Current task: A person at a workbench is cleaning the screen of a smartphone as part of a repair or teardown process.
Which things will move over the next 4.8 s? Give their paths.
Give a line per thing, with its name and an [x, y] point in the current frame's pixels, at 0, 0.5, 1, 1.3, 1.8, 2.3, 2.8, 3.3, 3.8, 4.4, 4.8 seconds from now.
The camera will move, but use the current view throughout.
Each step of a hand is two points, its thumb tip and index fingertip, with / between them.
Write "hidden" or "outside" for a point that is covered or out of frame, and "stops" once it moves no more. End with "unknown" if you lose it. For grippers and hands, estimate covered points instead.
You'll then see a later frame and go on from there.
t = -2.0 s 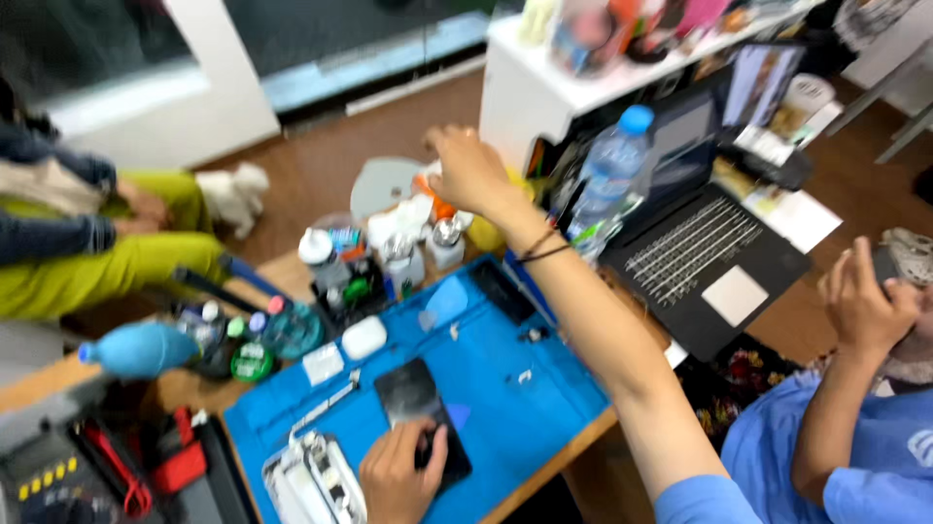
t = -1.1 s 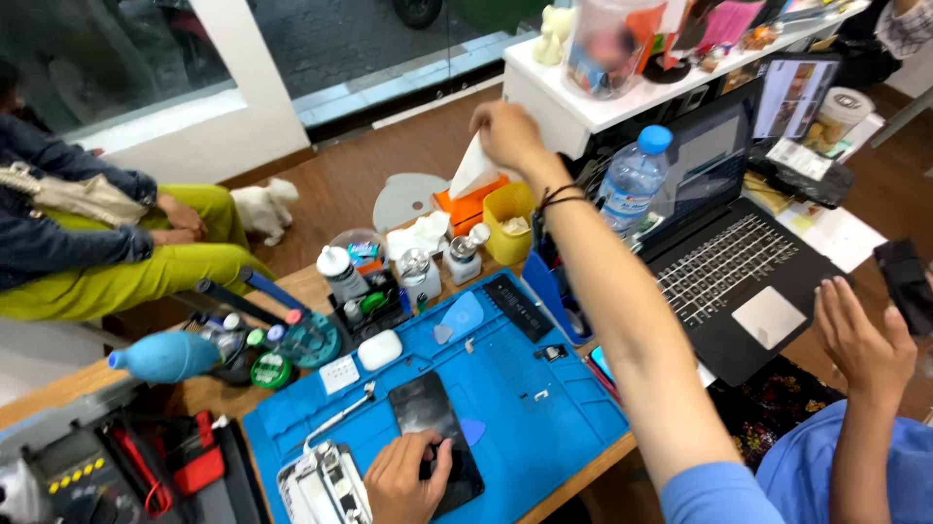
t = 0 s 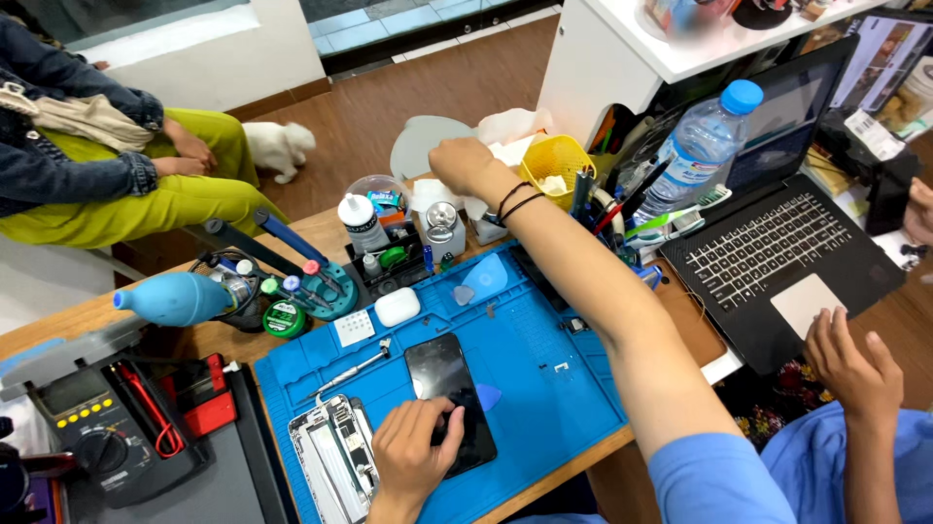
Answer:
black smartphone: [450, 402] [449, 405] [449, 406] [440, 420] stops
white tissue sheet: [509, 151] [645, 74] [501, 165] [429, 349] [462, 385] [443, 352] [459, 386] [448, 376] [461, 375] [486, 249] [484, 238]
crumpled white tissue: [434, 192] [556, 135] [564, 167] stops
left hand: [462, 405]/[452, 413] [463, 411]/[454, 416] [459, 407]/[454, 404] [461, 386]/[372, 329] [431, 375]/[436, 370] [404, 357]/[403, 317] [408, 385]/[441, 376] [418, 383]/[445, 385] [446, 381]/[448, 369] [443, 378]/[444, 369] [433, 380]/[436, 371]
right hand: [454, 180]/[447, 169] [549, 85]/[539, 82] [459, 111]/[462, 97] [400, 321]/[376, 297] [498, 381]/[456, 330] [465, 345]/[464, 340] [484, 348]/[451, 343] [480, 341]/[450, 342] [460, 380]/[453, 362] [464, 241]/[459, 212] [452, 232]/[444, 212]

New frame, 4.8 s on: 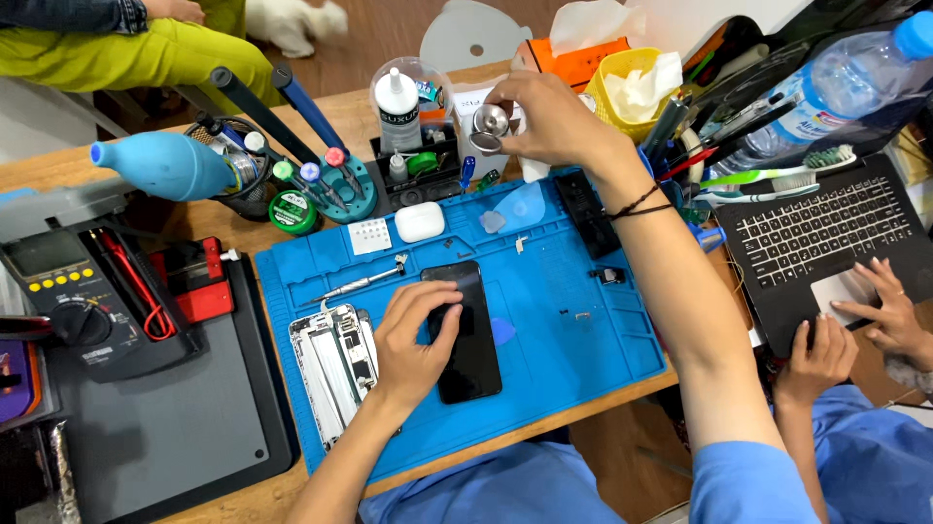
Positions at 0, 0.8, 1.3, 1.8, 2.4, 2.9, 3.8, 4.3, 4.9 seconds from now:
white tissue sheet: [532, 157] [586, 241] [524, 303] [537, 299] [472, 330] [503, 327] [486, 328] [490, 326] [517, 309]
pump dispenser bottle with metal flip lid: [487, 138] [517, 213] [461, 289] [456, 298] [430, 297] [453, 313] [441, 302] [442, 302] [458, 304]
left hand: [456, 308]/[461, 299] [560, 262]/[481, 174] [492, 322]/[447, 242] [497, 340]/[441, 249] [481, 297]/[398, 277] [488, 341]/[434, 262] [482, 303]/[407, 282] [486, 309]/[407, 283] [489, 330]/[425, 272]
right hand: [497, 143]/[491, 116] [534, 211]/[532, 175] [473, 289]/[455, 262] [493, 349]/[438, 234] [416, 325]/[446, 268] [461, 333]/[453, 281] [437, 324]/[444, 265] [442, 328]/[441, 268] [463, 327]/[449, 268]

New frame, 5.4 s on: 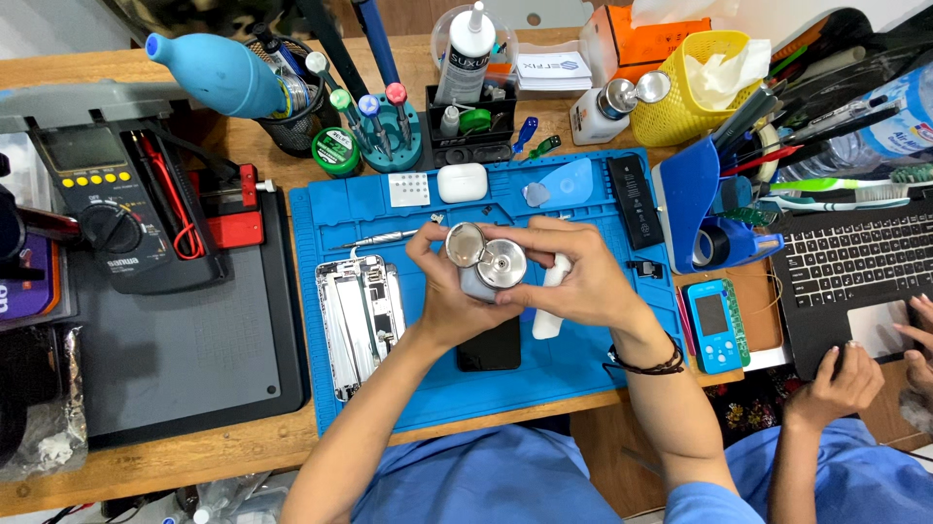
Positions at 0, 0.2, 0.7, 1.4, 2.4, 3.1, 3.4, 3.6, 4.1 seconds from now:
left hand: [532, 288]/[457, 236] [537, 291]/[458, 235] [534, 283]/[451, 236] [537, 284]/[456, 237] [532, 290]/[467, 230] [540, 294]/[476, 229] [539, 296]/[476, 232] [540, 295]/[476, 230] [531, 291]/[468, 228]

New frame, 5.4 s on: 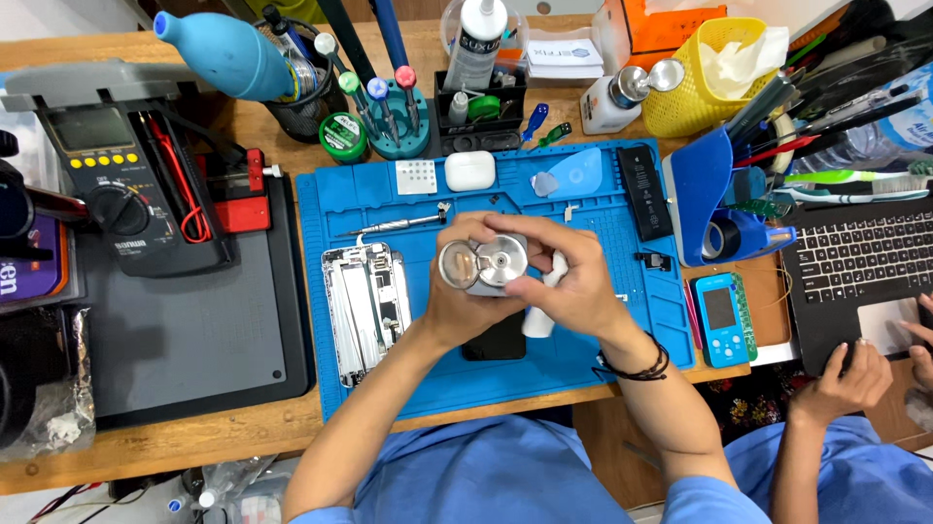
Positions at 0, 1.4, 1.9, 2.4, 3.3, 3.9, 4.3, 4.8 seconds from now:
white tissue sheet: [545, 294] [537, 304] [536, 301] [514, 282] [514, 279] [528, 286] [534, 284] [535, 283]
pump dispenser bottle with metal flip lid: [494, 266] [492, 267] [490, 263] [460, 236] [453, 242] [469, 253] stops
left hand: [537, 281]/[483, 237] [536, 279]/[485, 238] [533, 273]/[478, 233] [507, 263]/[447, 205] [511, 263]/[440, 215] [517, 270]/[455, 225] stops
right hand: [498, 293]/[488, 218] [493, 274]/[488, 212] [495, 269]/[488, 218] [470, 232]/[460, 187] [463, 249]/[452, 196] [480, 258]/[468, 207] stops

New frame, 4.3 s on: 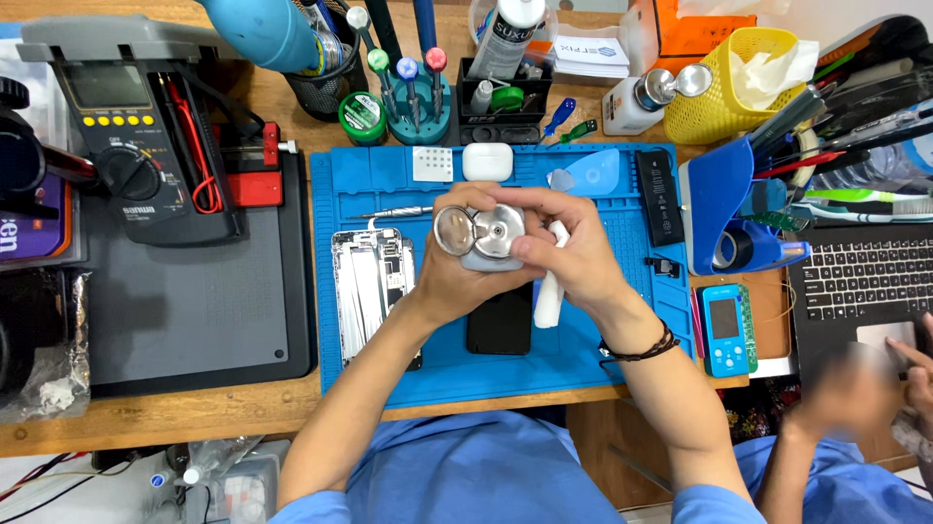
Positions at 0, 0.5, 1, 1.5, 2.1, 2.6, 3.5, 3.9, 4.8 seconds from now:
black smartphone: [499, 313] [499, 313] [499, 313] [499, 313] [499, 313] [499, 313] [499, 313] [499, 313] [543, 301]
white tissue sheet: [553, 278] [554, 278] [581, 284] [722, 175] [635, 153] [609, 136] [618, 149] [659, 129] [640, 66]
pump dispenser bottle with metal flip lid: [493, 240] [493, 241] [522, 243] [694, 103] [629, 82] [609, 64] [604, 80] [596, 90] [596, 90]
left hand: [543, 266]/[483, 209] [541, 267]/[483, 208] [578, 272]/[516, 206] [713, 131]/[674, 11] [631, 114]/[650, 10] [614, 112]/[622, 13] [605, 110]/[607, 17] [583, 196]/[584, 141] [554, 316]/[509, 248]
right hand: [503, 243]/[493, 193] [507, 248]/[497, 196] [539, 250]/[525, 198] [750, 78]/[717, 72] [652, 77]/[650, 45] [629, 59]/[632, 25] [607, 85]/[625, 45] [663, 66]/[688, 24] [639, 87]/[637, 49]

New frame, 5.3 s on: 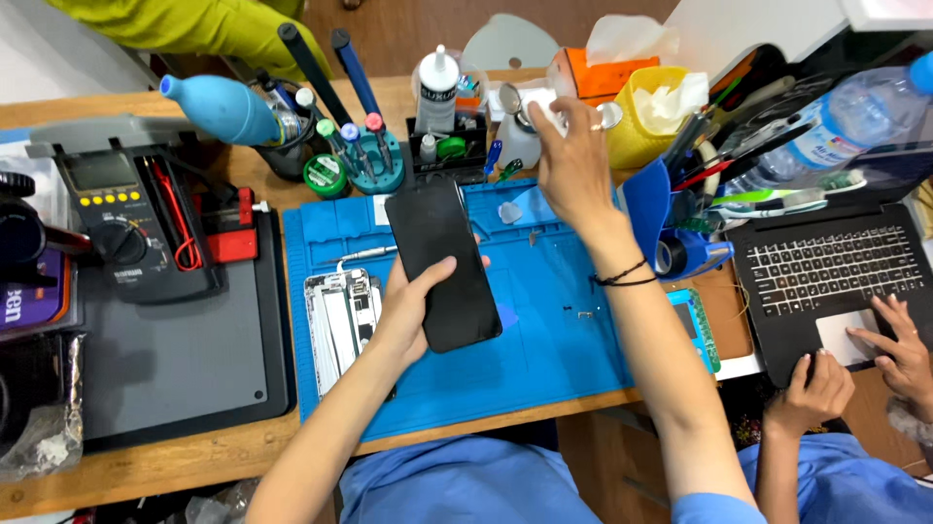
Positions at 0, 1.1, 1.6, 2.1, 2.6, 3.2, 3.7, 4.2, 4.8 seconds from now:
black smartphone: [443, 265] [401, 255] [408, 258] [423, 271] [430, 274] [445, 300] [434, 303] [430, 304] [437, 309]
white tissue sheet: [551, 118] [459, 312] [457, 298] [466, 289] [466, 273] [555, 206] [532, 100] [520, 122] [490, 238]
left hand: [450, 258]/[435, 227] [433, 283]/[390, 223] [440, 288]/[400, 233] [457, 305]/[415, 238] [461, 308]/[427, 241] [453, 294]/[423, 242] [444, 299]/[418, 259] [445, 303]/[424, 264] [453, 310]/[432, 272]
right hand: [549, 136]/[531, 108] [484, 337]/[448, 317] [482, 327]/[454, 298] [493, 321]/[465, 287] [491, 300]/[467, 264] [565, 220]/[558, 179] [548, 134]/[523, 99] [545, 155]/[520, 119] [528, 262]/[488, 243]

